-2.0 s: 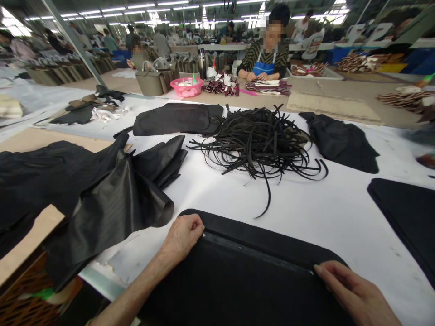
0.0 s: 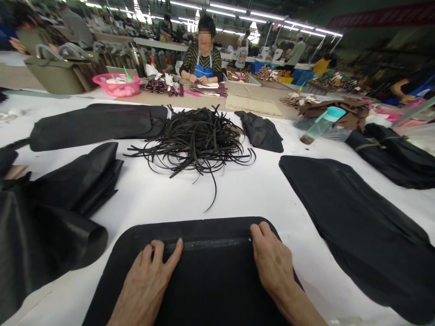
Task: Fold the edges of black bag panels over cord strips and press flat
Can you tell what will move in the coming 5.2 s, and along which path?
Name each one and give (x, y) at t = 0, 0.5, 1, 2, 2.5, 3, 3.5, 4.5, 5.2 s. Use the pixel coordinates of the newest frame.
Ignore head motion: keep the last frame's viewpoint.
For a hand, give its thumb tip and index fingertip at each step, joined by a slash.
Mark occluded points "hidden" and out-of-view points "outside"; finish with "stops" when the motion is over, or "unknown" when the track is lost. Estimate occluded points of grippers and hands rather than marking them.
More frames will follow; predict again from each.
black bag panel with slot: (204, 279) (204, 279) (204, 279) (204, 279) (204, 279) (210, 278) (209, 291) (218, 292) (206, 284)
thin black cord strip: (211, 242) (197, 243) (201, 243) (201, 243) (201, 243) hidden hidden hidden hidden
left hand: (149, 267)/(179, 240) (142, 266)/(165, 241) (180, 263)/(198, 240) (124, 272)/(149, 245) (182, 298)/(207, 279) (182, 295)/(208, 274) (184, 271)/(187, 238) (233, 262)/(245, 258) (226, 264)/(234, 263)
right hand: (256, 237)/(250, 238) (221, 254)/(209, 238) (218, 255)/(205, 237) (261, 246)/(248, 236) (216, 230)/(212, 226) (220, 221)/(221, 231) (230, 234)/(221, 236) (224, 233)/(226, 223) (256, 230)/(243, 216)

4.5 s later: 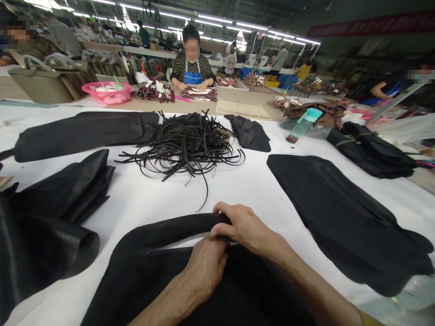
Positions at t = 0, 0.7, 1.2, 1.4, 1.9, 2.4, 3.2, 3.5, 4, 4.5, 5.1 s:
black bag panel with slot: (211, 285) (200, 279) (193, 277) (192, 278) (191, 277) (185, 280) (188, 284) (189, 281) (191, 282) (201, 282) (205, 279)
left hand: (224, 255)/(235, 251) (217, 258)/(225, 256) (181, 255)/(191, 255) (151, 257)/(161, 257) (146, 256)/(157, 259) (144, 261)/(155, 255) (178, 254)/(185, 258) (181, 259)/(185, 261) (183, 268)/(193, 259) (189, 274)/(204, 251) (196, 269)/(219, 248)
right hand: (214, 228)/(216, 218) (244, 224)/(232, 211) (236, 241)/(232, 250) (236, 240)/(232, 251) (235, 247)/(224, 248) (205, 251)/(199, 258) (201, 250)/(195, 257) (200, 253)/(195, 256) (201, 259)/(195, 256) (233, 257)/(224, 250) (254, 255)/(240, 243)

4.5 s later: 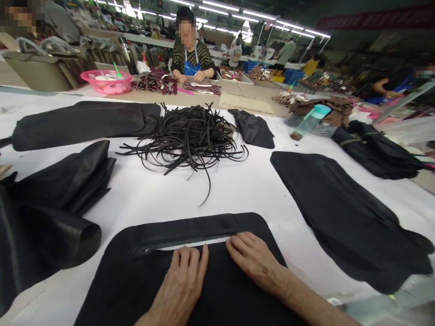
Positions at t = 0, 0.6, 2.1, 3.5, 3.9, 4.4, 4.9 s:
black bag panel with slot: (204, 277) (207, 274) (189, 278) (204, 275) (199, 274) (203, 273) (184, 278)
left hand: (192, 268)/(206, 246) (198, 263)/(221, 243) (136, 280)/(154, 262) (197, 252)/(211, 233) (201, 249)/(218, 230) (178, 250)/(203, 232) (128, 254)/(147, 251)
right hand: (235, 253)/(226, 245) (256, 251)/(242, 239) (240, 259)/(223, 246) (229, 243)/(219, 237) (236, 245)/(224, 232) (257, 236)/(244, 225) (205, 243)/(201, 247)

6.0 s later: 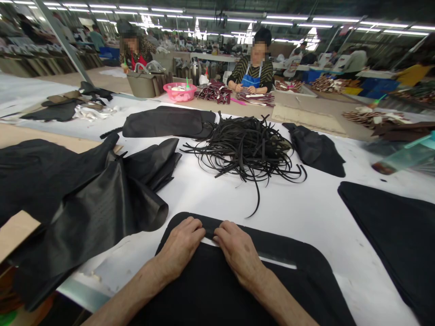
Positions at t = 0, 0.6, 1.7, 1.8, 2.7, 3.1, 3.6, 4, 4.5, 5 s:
black bag panel with slot: (231, 281) (235, 280) (233, 280) (233, 281) (235, 283) (240, 282) (239, 280) (239, 281) (241, 280) (242, 277)
left hand: (201, 235)/(203, 241) (201, 231)/(203, 238) (209, 238)/(224, 231) (215, 246)/(235, 238) (215, 253)/(231, 243) (217, 254)/(233, 242) (222, 257)/(235, 243) (228, 259)/(243, 244) (247, 261)/(255, 246) (250, 264)/(261, 248)
right hand: (217, 238)/(216, 242) (243, 244)/(240, 249) (246, 240)/(242, 244) (246, 240)/(243, 243) (246, 241)/(243, 244) (270, 251)/(267, 249) (278, 247)/(278, 256) (283, 248)/(278, 253) (282, 246)/(276, 250) (289, 257)/(290, 255)

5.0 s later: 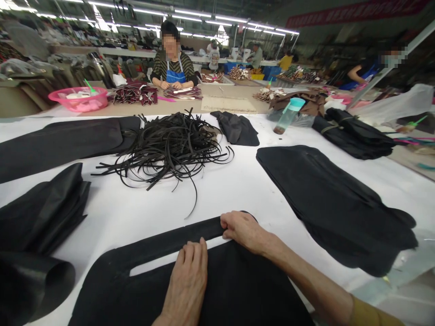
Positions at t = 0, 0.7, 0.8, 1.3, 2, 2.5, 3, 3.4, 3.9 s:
black bag panel with slot: (190, 281) (193, 278) (194, 277) (194, 278) (191, 283) (188, 292) (193, 291) stops
left hand: (193, 264)/(203, 240) (198, 261)/(211, 238) (199, 259)/(213, 237) (202, 248)/(232, 230) (140, 288)/(160, 258) (133, 300)/(160, 265) (159, 294)/(179, 264) (178, 290)/(192, 260) (188, 293)/(197, 254)
right hand: (226, 234)/(226, 232) (230, 233)/(229, 228) (229, 235)/(229, 226) (238, 226)/(237, 222) (235, 230)/(239, 231) (243, 225)/(239, 228) (244, 260)/(226, 247) (204, 278)/(193, 255) (221, 273)/(211, 246)

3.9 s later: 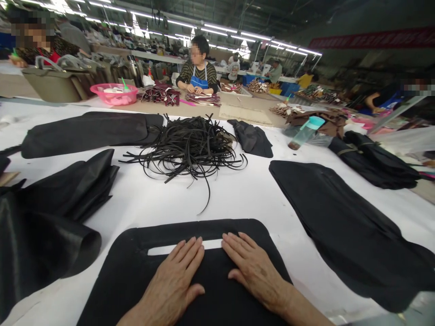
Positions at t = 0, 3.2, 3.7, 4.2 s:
shiny black fabric panel: (33, 249) outside outside (121, 287)
left hand: (195, 285)/(207, 249) outside unknown

